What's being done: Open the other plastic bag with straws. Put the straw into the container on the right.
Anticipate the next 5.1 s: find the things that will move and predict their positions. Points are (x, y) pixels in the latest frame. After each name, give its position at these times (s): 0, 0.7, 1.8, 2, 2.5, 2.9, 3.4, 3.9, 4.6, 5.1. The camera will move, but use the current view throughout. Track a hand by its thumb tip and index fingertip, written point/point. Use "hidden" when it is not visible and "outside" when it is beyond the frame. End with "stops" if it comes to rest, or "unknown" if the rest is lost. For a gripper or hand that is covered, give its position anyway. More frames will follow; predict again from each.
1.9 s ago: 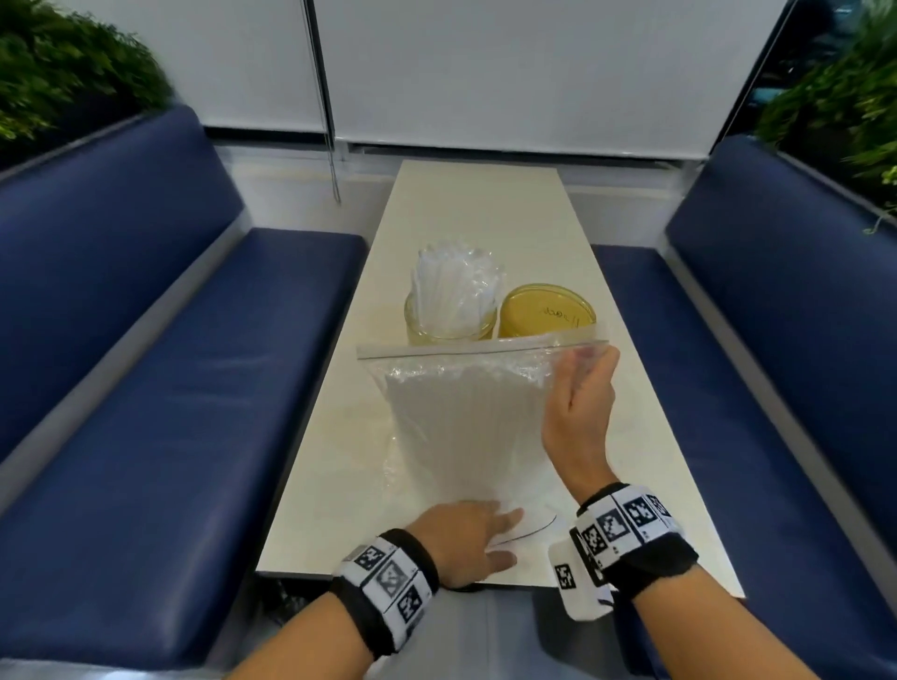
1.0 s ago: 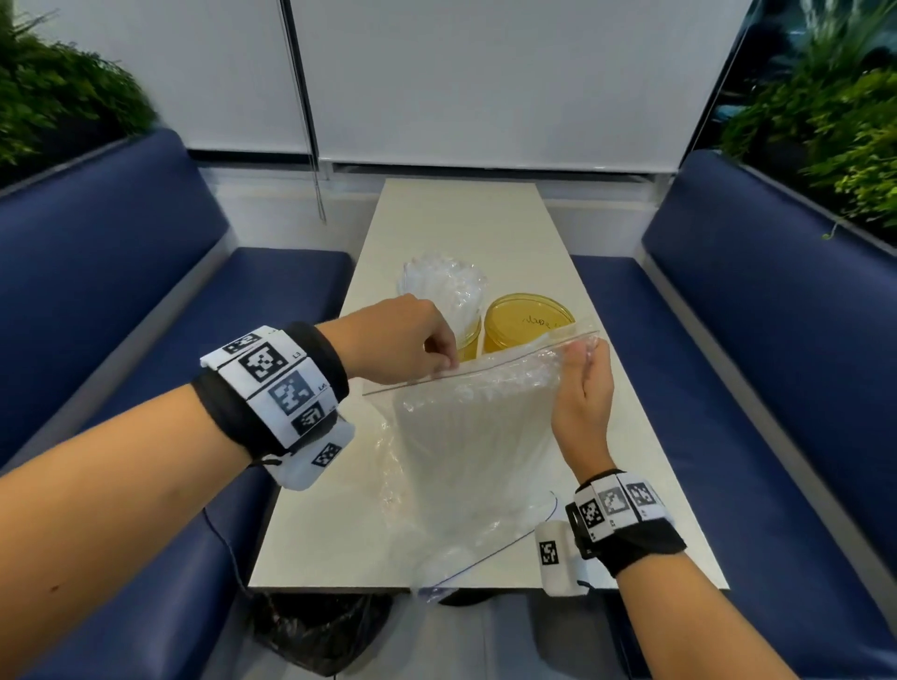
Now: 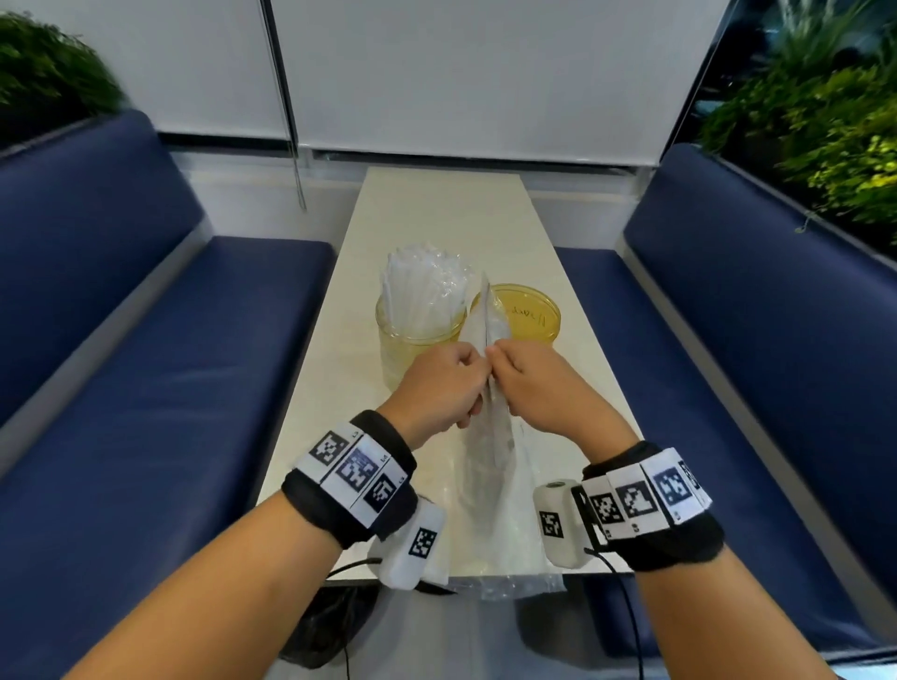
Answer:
clear zip bag of straws: (491, 442) (491, 434) (487, 438) (491, 437) (494, 441) (481, 443) (477, 451) (471, 422) (475, 412) (481, 415)
bunch of wrapped straws: hidden hidden hidden hidden (445, 320) (438, 315) (474, 202) (596, 126) (528, 269) (521, 304)
left hand: (484, 358)/(485, 385) (458, 363)/(456, 349) (446, 380)/(440, 316) (487, 382)/(452, 320) (501, 339)/(450, 336) (458, 329)/(449, 326) (476, 371)/(438, 349) (433, 378)/(411, 351) (431, 378)/(416, 349) (418, 370)/(423, 331)
right hand: (489, 346)/(504, 384) (543, 353)/(541, 354) (443, 346)/(458, 337) (444, 323)/(461, 322) (411, 277)/(431, 266) (406, 322)/(412, 322) (439, 153)/(444, 161) (588, 81)/(598, 77) (494, 266)/(510, 269) (499, 245)/(559, 211)

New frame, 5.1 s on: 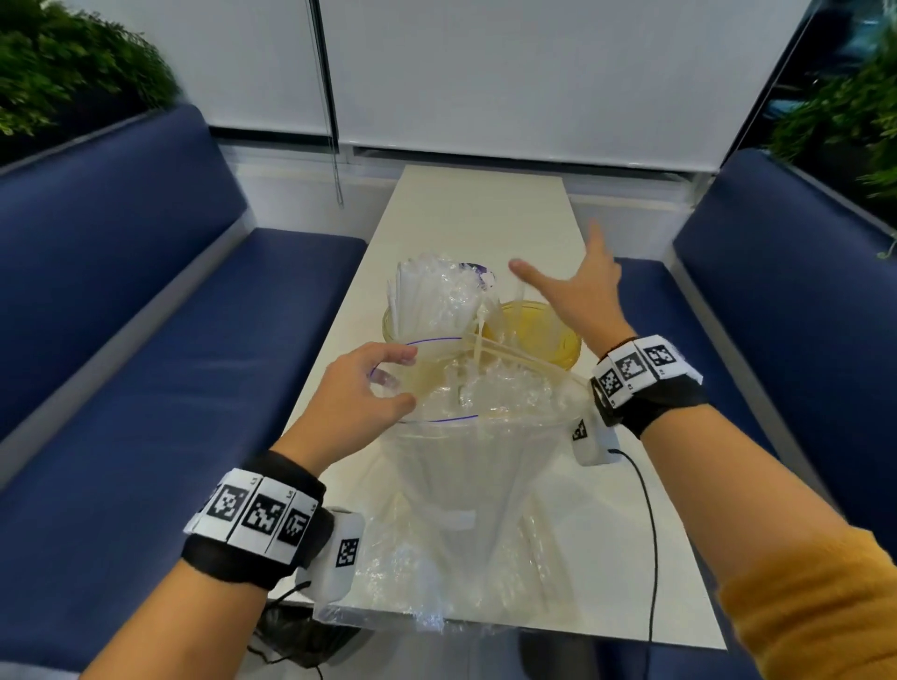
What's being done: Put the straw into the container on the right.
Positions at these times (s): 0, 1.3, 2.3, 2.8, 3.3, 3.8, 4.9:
clear zip bag of straws: (474, 451) (469, 480) (460, 477) (469, 480) (469, 457) (474, 448) (476, 445)
bunch of wrapped straws: hidden (438, 361) (418, 332) (491, 232) (587, 208) (538, 287) (522, 329)
left hand: (410, 395)/(420, 354) (503, 405)/(447, 361) (461, 396)/(434, 349) (472, 412)/(439, 367) (445, 411)/(419, 360) (442, 403)/(423, 361) (393, 384)/(417, 346)
right hand: (513, 263)/(587, 227) (399, 313)/(430, 309) (384, 329)/(389, 322) (491, 132)/(492, 130) (591, 131)/(594, 136) (508, 261)/(524, 266) (499, 244)/(500, 245)

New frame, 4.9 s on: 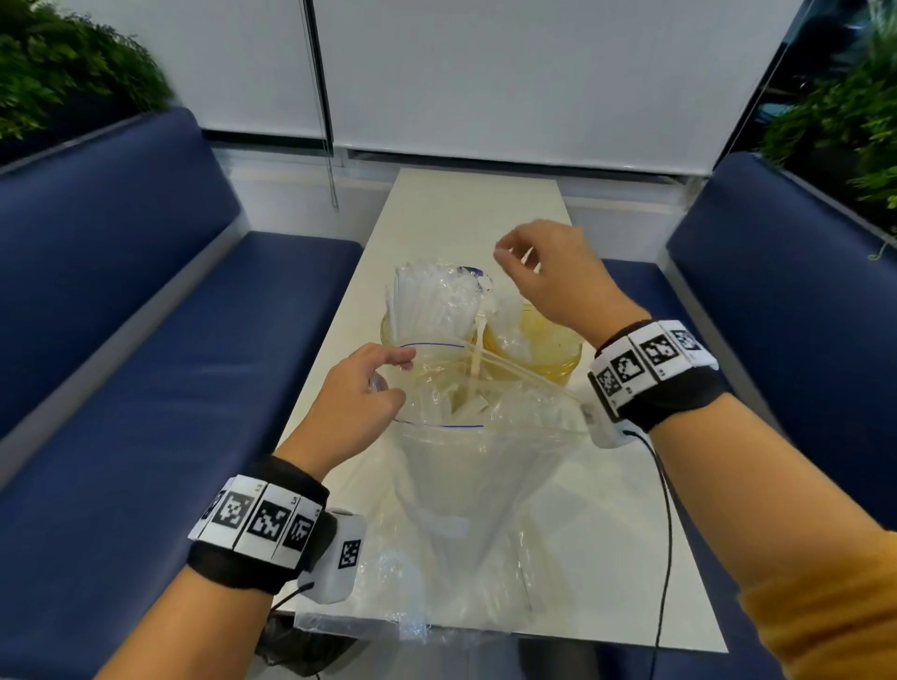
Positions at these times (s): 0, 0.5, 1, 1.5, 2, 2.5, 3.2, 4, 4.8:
clear zip bag of straws: (476, 451) (459, 484) (462, 477) (461, 482) (462, 486) (463, 468) (458, 463) (445, 485) (475, 472)
bunch of wrapped straws: hidden hidden (443, 370) (404, 339) (473, 259) (568, 270) (522, 335) hidden hidden
left hand: (393, 391)/(417, 352) (412, 424)/(430, 349) (422, 410)/(418, 361) (439, 375)/(433, 353) (460, 414)/(424, 387) (422, 396)/(413, 379) (407, 386)/(404, 375) (391, 407)/(422, 357) (430, 421)/(427, 366)
right hand: (498, 249)/(499, 250) (402, 442)/(423, 369) (415, 397)/(428, 362) (356, 350)/(402, 290) (443, 191)/(441, 229) (555, 217)/(550, 234) (513, 289)/(512, 284) (398, 421)/(436, 423) (589, 143)/(588, 161)

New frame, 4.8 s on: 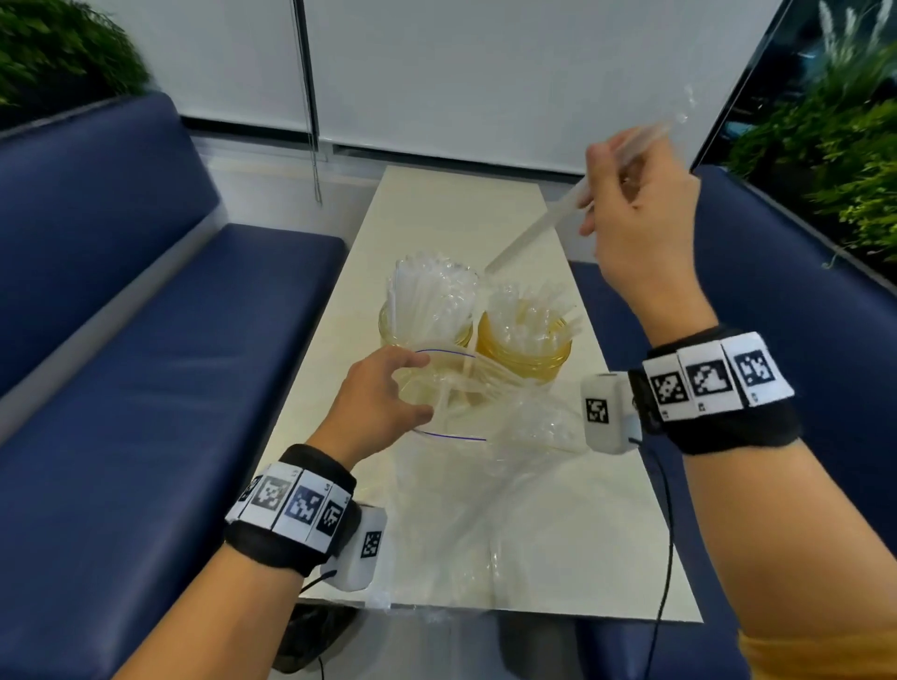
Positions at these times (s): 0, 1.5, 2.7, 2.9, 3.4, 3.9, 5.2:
clear zip bag of straws: (476, 456) (484, 474) (491, 472) (491, 468) (484, 469) (505, 465) (507, 457)
bunch of wrapped straws: hidden hidden (457, 334) (460, 338) (496, 285) (586, 206) (517, 305)
left hand: (434, 407)/(430, 355) (459, 399)/(475, 348) (499, 372)/(489, 370) (503, 363)/(494, 336) (522, 397)/(492, 368) (497, 387)/(507, 363) (477, 380)/(500, 350)
right hand: (597, 145)/(595, 162) (487, 434)/(511, 415) (430, 307)/(439, 335) (427, 320)/(471, 260) (465, 254)/(470, 265) (569, 160)/(571, 173) (505, 278)/(504, 270)

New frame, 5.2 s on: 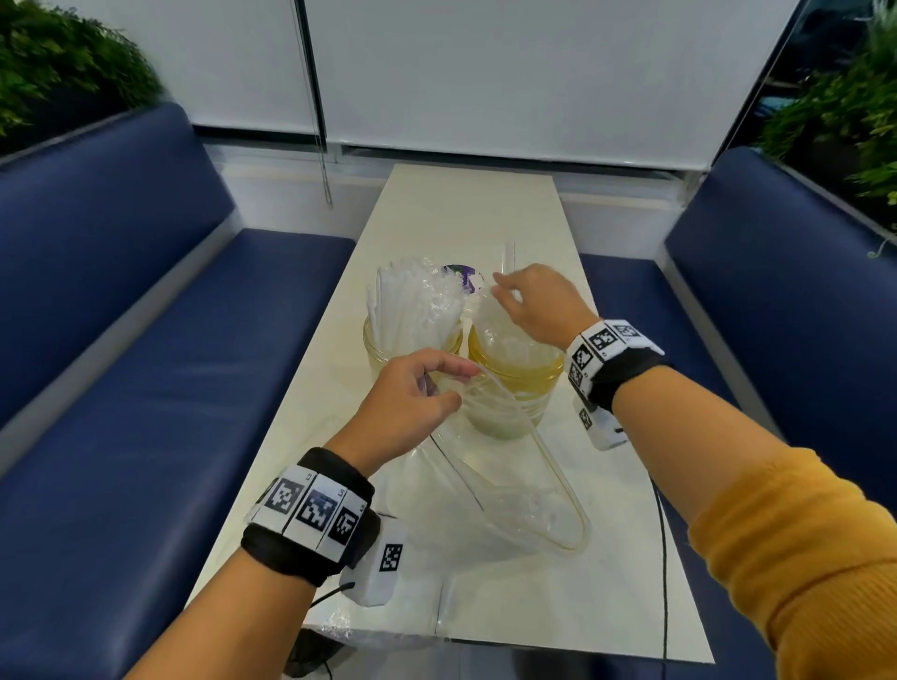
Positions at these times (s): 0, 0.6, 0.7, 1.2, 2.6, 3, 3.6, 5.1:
clear zip bag of straws: (484, 484) (493, 488) (495, 492) (486, 517) (496, 509) (483, 505) (489, 499) (493, 492)
bunch of wrapped straws: (507, 311) (516, 340) hidden hidden hidden hidden hidden hidden
bunch of wrapped straws: hidden hidden hidden hidden (487, 372) (476, 356) (555, 223) (514, 328)
left hand: (453, 398)/(478, 366) (454, 416)/(488, 367) (456, 421)/(494, 366) (480, 440)/(514, 378) (503, 409)/(485, 408) (509, 409)/(495, 380) (472, 418)/(490, 383) (461, 409)/(488, 378)
right hand: (493, 283)/(495, 274) (503, 290)/(516, 297) (506, 268)/(518, 273) (472, 539)/(499, 464) (448, 357)/(479, 269) (434, 360)/(448, 365) (525, 183)/(532, 184) (504, 236)/(503, 228)

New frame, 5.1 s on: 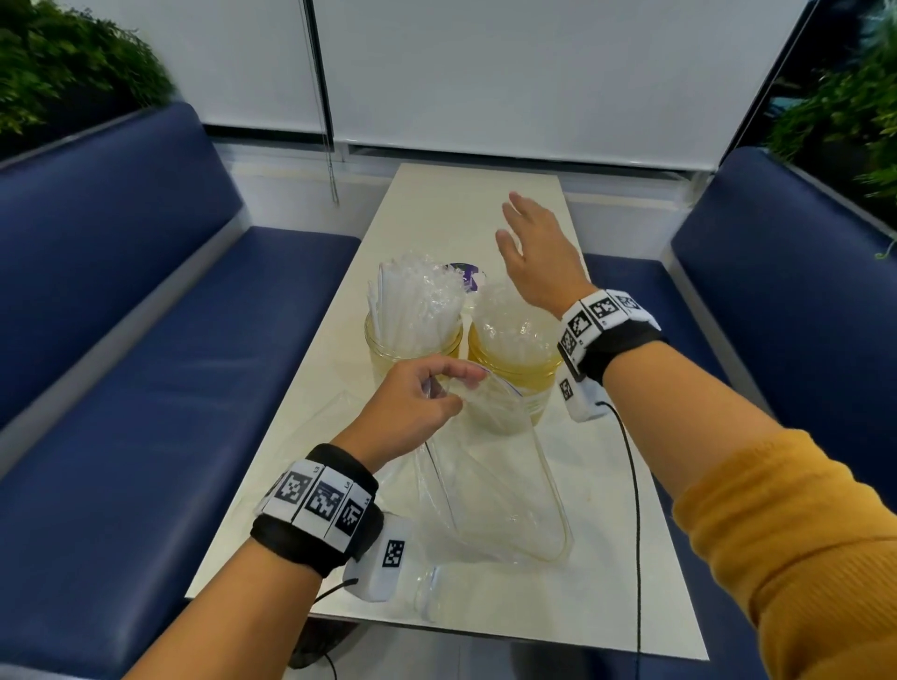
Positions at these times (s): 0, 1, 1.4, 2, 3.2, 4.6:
clear zip bag of straws: (488, 484) (484, 515) (478, 513) (481, 524) (501, 513) (510, 497)
left hand: (458, 402)/(485, 372) (485, 462)/(540, 398) (465, 457)/(525, 394) (478, 460)/(532, 406) (516, 504)/(510, 411) (495, 443)/(485, 396)
right hand: (504, 233)/(503, 225) (530, 479)/(497, 455) (556, 471)/(547, 452) (465, 479)/(468, 457) (514, 467)/(502, 440) (484, 202)/(476, 226)

